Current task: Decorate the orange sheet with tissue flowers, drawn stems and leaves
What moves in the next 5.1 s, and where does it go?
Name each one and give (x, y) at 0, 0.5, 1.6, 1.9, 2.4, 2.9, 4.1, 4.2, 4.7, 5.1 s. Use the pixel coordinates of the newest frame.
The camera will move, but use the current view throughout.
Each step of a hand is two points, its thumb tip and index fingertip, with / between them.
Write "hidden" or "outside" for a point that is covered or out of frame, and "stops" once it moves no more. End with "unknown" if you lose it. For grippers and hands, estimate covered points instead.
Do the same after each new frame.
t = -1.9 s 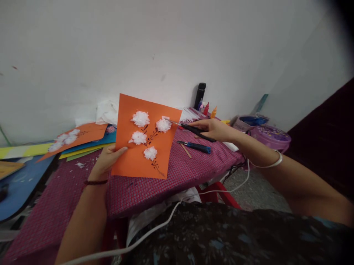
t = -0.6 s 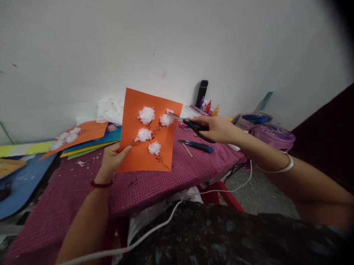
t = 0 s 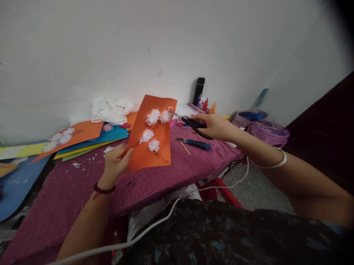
orange sheet with four tissue flowers: (142, 130) (139, 128) (129, 123) (124, 122) (124, 126) (132, 126) (130, 124) (131, 124) (131, 125) (134, 126)
black-handled scissors: (190, 122) (196, 116) (186, 132) (194, 135) (206, 137) (197, 134) (190, 137) stops
right hand: (194, 129)/(188, 121) (192, 125)/(190, 114) (188, 139)/(185, 127) (199, 142)/(196, 132) (215, 144)/(208, 139) (201, 137)/(196, 132) (127, 144)/(123, 134) (129, 142)/(126, 138) (128, 145)/(123, 134) (147, 149)/(142, 149)

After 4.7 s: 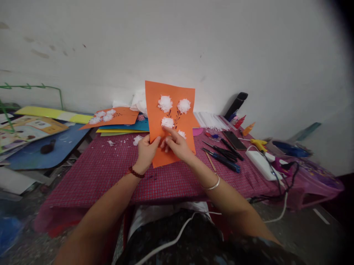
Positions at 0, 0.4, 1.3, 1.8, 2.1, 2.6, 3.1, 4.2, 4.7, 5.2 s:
orange sheet with four tissue flowers: (170, 121) (172, 123) (179, 140) (178, 143) (180, 141) (184, 140) (180, 142) (162, 137) (168, 154) (168, 158)
thin wooden stick: (211, 161) (211, 161) (211, 161) (211, 161) (211, 161) (211, 161) (211, 161) (211, 161) (215, 155) (212, 156)
left hand: (161, 137)/(159, 140) (160, 136)/(159, 132) (162, 142)/(161, 133) (155, 138)/(156, 140) (143, 132)/(143, 135) (138, 136)/(141, 132) (164, 139)/(165, 143) (153, 136)/(157, 138) (163, 144)/(161, 145) (157, 149)/(152, 152)
right hand: (164, 139)/(161, 128) (182, 150)/(175, 148) (193, 142)/(192, 141) (192, 145)/(190, 143) (194, 143)/(193, 142) (197, 143)/(195, 140) (195, 144)/(193, 143) (226, 155)/(221, 153) (216, 156)/(215, 158) (215, 160)/(214, 161)

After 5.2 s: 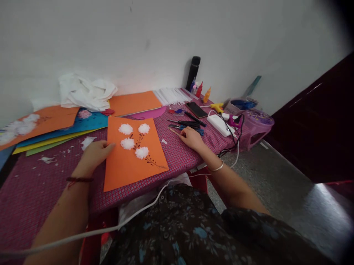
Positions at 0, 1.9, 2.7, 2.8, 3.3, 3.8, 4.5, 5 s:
thin wooden stick: (176, 133) outside (91, 144) (107, 148) (95, 145) (111, 142) (124, 140) (115, 145)
left hand: (115, 146)/(110, 152) outside/(33, 135) (91, 133)/(106, 147) (107, 143)/(118, 156) (96, 141)/(113, 154) (99, 136)/(99, 134) (129, 134)/(131, 140) (121, 145)/(124, 141)
right hand: (181, 135)/(181, 136) (146, 130)/(147, 131) (88, 147)/(87, 149) (88, 148)/(88, 151) (65, 152)/(58, 154) (88, 134)/(84, 135) (185, 131)/(183, 127) (183, 129)/(182, 127)

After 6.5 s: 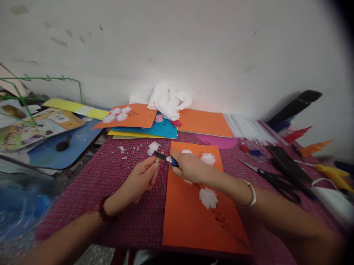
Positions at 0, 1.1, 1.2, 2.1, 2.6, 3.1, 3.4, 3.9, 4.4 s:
blue and black utility knife: (175, 162) (167, 167) (168, 167) (168, 165) (172, 164) (176, 151) (166, 167) (168, 164) (167, 170)
thin wooden stick: (149, 177) (142, 178) (143, 179) (142, 181) (142, 180) (139, 181) (134, 185) (135, 187) (142, 182)
left hand: (160, 163)/(155, 174) (153, 163)/(154, 170) (153, 164)/(153, 171) (151, 166)/(152, 175) (153, 164)/(153, 174) (150, 164)/(150, 174) (148, 159)/(146, 172) (150, 163)/(145, 180) (153, 163)/(146, 181)
right hand: (173, 167)/(173, 164) (168, 172)/(168, 169) (167, 173)/(167, 170) (167, 171)/(168, 167) (173, 167)/(173, 165) (176, 158)/(176, 157) (167, 170)/(167, 168) (169, 165)/(170, 163) (167, 175)/(167, 172)

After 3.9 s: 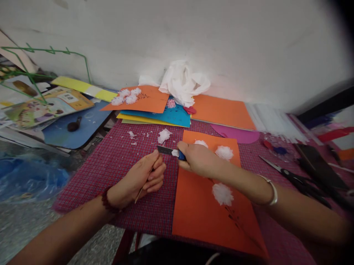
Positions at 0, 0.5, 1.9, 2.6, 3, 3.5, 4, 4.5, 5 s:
blue and black utility knife: (181, 155) (180, 162) (192, 149) (247, 154) (294, 207) (307, 220) stops
thin wooden stick: (147, 177) (153, 172) (161, 164) (159, 162) (172, 160) (176, 153) (168, 146) (165, 150) (160, 153)
left hand: (163, 153)/(157, 171) (165, 153)/(158, 172) (166, 161)/(169, 165) (163, 158)/(165, 169) (177, 161)/(174, 173) (188, 153)/(180, 163) (174, 150)/(163, 155) (173, 143)/(170, 159) (169, 139)/(167, 152)
right hand: (182, 156)/(182, 153) (179, 166)/(179, 163) (189, 155)/(190, 154) (237, 158)/(239, 153) (279, 188)/(277, 179) (186, 140)/(195, 147) (177, 138)/(182, 144) (175, 129)/(180, 140) (171, 131)/(175, 139)

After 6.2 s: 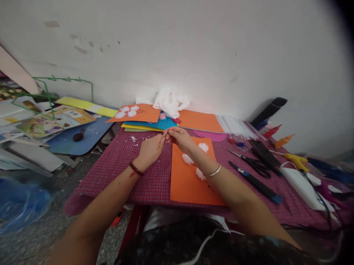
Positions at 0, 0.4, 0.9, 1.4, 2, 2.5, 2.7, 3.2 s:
right hand: (166, 131)/(167, 134) (166, 133)/(166, 133) (169, 124)/(168, 133) (167, 129)/(166, 131) (167, 130)/(167, 130) (169, 125)/(173, 131) (169, 125)/(174, 131) (171, 131)/(171, 134)

